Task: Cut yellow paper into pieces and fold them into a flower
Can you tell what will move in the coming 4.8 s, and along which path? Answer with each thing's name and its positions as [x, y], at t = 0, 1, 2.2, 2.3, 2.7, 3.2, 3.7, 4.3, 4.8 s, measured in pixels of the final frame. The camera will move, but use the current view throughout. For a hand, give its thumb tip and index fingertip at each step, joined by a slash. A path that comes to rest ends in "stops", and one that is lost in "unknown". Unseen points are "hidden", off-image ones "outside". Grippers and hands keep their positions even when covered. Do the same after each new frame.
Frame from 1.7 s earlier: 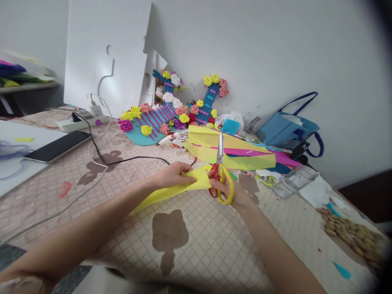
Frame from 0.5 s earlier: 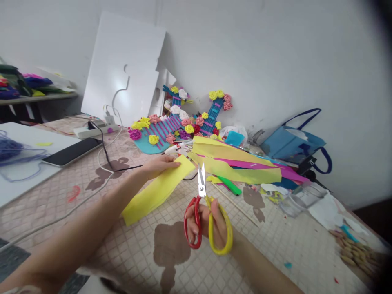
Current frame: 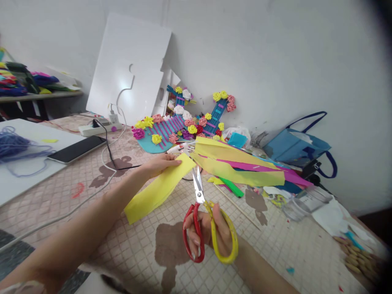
red and yellow scissors: [205, 214] [210, 216] stops
yellow paper strip: [160, 189] [161, 193] [162, 196] [161, 196] [162, 197] [161, 196] [161, 198] [163, 199] [163, 200]
left hand: [185, 163]/[181, 166] [186, 173]/[184, 176] [183, 188]/[187, 185] [183, 187]/[187, 184] [183, 188]/[187, 184] [182, 188]/[187, 184] [183, 192]/[189, 187] [185, 197]/[189, 192] [186, 199]/[190, 194]
right hand: [215, 203]/[187, 226] [223, 202]/[193, 231] [225, 205]/[200, 237] [225, 205]/[203, 236] [225, 208]/[206, 236] [223, 207]/[205, 238] [225, 205]/[208, 238] [224, 205]/[203, 238] [225, 206]/[206, 237]

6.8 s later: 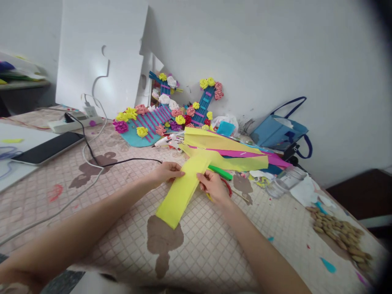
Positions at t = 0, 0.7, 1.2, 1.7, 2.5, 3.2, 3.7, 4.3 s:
yellow paper strip: [185, 186] [188, 183] [185, 189] [188, 186] [181, 189] [188, 195] stops
left hand: [187, 175]/[181, 175] [183, 166]/[179, 166] [188, 171]/[183, 172] [185, 171]/[187, 170] [185, 166]/[187, 172] [191, 176]/[187, 178] [189, 174]/[186, 174] [185, 171]/[186, 171]
right hand: [196, 174]/[197, 177] [210, 166]/[211, 168] [196, 176]/[197, 176] [201, 177]/[199, 177] [198, 179]/[196, 178] [197, 177]/[197, 179] [197, 177]/[197, 174] [200, 178]/[199, 176]

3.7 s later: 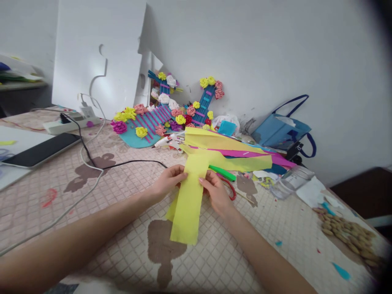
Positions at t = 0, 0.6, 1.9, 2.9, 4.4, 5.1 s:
yellow paper strip: [190, 198] [191, 199] [192, 202] [189, 185] [191, 189] [191, 180]
left hand: [191, 175]/[188, 176] [187, 173]/[188, 172] [193, 176]/[189, 185] [187, 171]/[179, 159] [193, 185]/[189, 185] [189, 176]/[190, 171]
right hand: [200, 179]/[200, 176] [203, 180]/[202, 178] [198, 178]/[198, 182] [194, 186]/[195, 179] [200, 179]/[201, 182] [200, 179]/[202, 183]

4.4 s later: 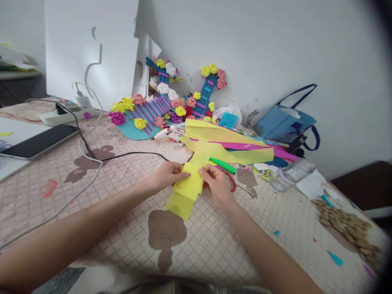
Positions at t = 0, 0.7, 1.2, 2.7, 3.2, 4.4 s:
yellow paper strip: [190, 180] [191, 172] [192, 171] [190, 173] [188, 176] [185, 182]
left hand: [193, 177]/[189, 177] [188, 168]/[190, 163] [184, 170]/[192, 150] [190, 168]/[190, 171] [192, 172]/[189, 170] [191, 170]/[186, 176]
right hand: [200, 170]/[201, 174] [200, 170]/[202, 175] [202, 170]/[204, 174] [202, 169]/[200, 169] [208, 166]/[201, 170] [201, 170]/[200, 175]

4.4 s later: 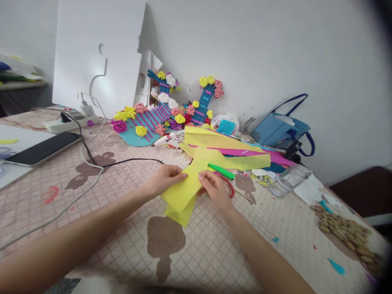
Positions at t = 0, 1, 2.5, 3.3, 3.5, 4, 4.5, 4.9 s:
yellow paper strip: [184, 188] [183, 194] [183, 193] [190, 179] [190, 179] [190, 177] [194, 175] [194, 175]
left hand: [189, 176]/[185, 182] [189, 186]/[185, 189] [188, 187]/[184, 187] [183, 177]/[179, 177] [182, 176]/[179, 176] [181, 173]/[177, 173] [182, 179]/[179, 179] [181, 184]/[180, 179]
right hand: [199, 176]/[198, 181] [195, 182]/[197, 185] [195, 182]/[197, 185] [204, 174]/[207, 178] [203, 173]/[206, 178] [205, 173]/[208, 177] [208, 171]/[210, 175] [209, 170]/[210, 174]

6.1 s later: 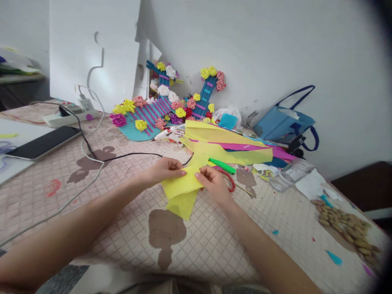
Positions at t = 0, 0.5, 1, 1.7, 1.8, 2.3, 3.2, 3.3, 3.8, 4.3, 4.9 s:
yellow paper strip: [183, 183] [185, 179] [193, 167] [196, 166] [196, 166] [195, 165] [195, 197] [194, 200] [192, 200] [192, 191] [183, 187]
left hand: [187, 174]/[183, 176] [188, 172]/[182, 176] [182, 162]/[179, 166] [184, 170]/[182, 170] [184, 170]/[183, 171] [184, 163]/[185, 167] [189, 179]/[184, 183] [190, 181]/[184, 185] [194, 180]/[189, 182] [192, 175]/[188, 181] [189, 168]/[186, 174]
right hand: [196, 175]/[197, 177] [198, 174]/[200, 178] [209, 165]/[211, 169] [210, 164]/[212, 167] [211, 163]/[213, 167] [210, 164]/[211, 168] [193, 178]/[195, 179] [192, 179]/[194, 181] [194, 175]/[196, 180] stops

